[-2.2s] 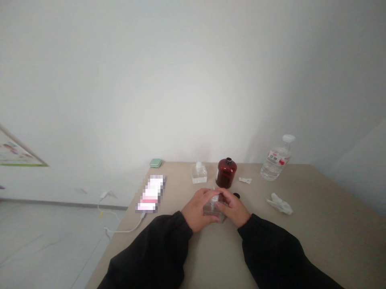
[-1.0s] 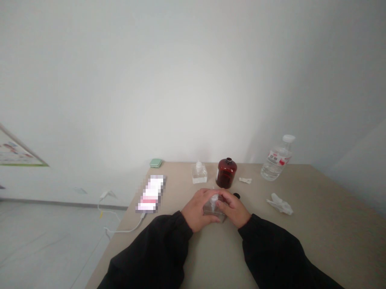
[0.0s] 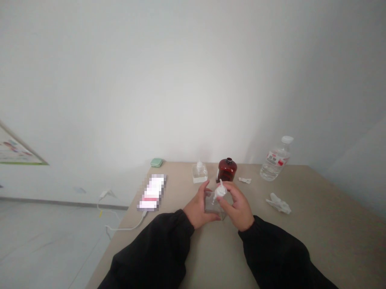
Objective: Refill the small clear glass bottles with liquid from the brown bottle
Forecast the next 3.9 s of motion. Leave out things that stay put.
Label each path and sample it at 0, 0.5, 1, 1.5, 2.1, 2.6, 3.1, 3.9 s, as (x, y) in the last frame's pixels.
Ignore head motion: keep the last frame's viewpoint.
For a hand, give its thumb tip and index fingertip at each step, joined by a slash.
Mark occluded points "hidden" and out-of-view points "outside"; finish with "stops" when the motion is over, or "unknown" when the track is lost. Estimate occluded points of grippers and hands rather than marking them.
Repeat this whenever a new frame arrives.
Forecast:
white pump cap: (220, 191) (225, 191) (230, 190) (232, 189) (232, 187) (260, 174) (245, 184) (241, 187)
right hand: (218, 195)/(217, 187) (222, 194)/(221, 186) (228, 194)/(227, 185) (229, 192)/(228, 183) (232, 189)/(229, 182) (254, 176)/(258, 171) (248, 188)/(241, 181) (248, 188)/(237, 183)

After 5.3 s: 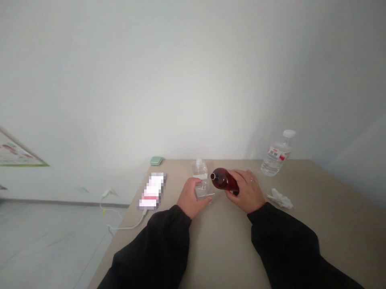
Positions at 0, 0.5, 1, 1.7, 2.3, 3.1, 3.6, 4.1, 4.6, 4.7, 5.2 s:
right hand: (228, 188)/(226, 171) (230, 188)/(223, 175) (231, 186)/(222, 175) stops

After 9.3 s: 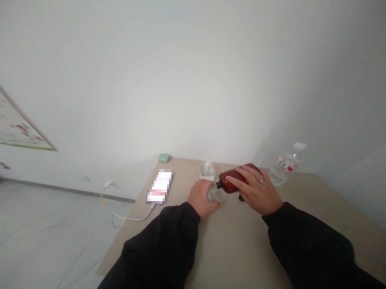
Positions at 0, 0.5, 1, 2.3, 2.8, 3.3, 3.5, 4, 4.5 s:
brown bottle: (236, 178) (236, 177) (235, 177) (235, 175) (234, 174) (232, 173) (231, 172) (228, 171) (225, 170)
left hand: (217, 202)/(214, 187) (217, 203)/(214, 187) (217, 202)/(214, 187) (217, 202)/(213, 188) (217, 202)/(213, 187) (217, 203)/(210, 180) stops
right hand: (239, 184)/(229, 178) (238, 183)/(228, 178) (239, 184)/(227, 178) (239, 182)/(224, 178) (236, 181)/(223, 178) (233, 181)/(220, 178) (232, 180)/(219, 177) (229, 180)/(217, 178) (223, 180)/(212, 179)

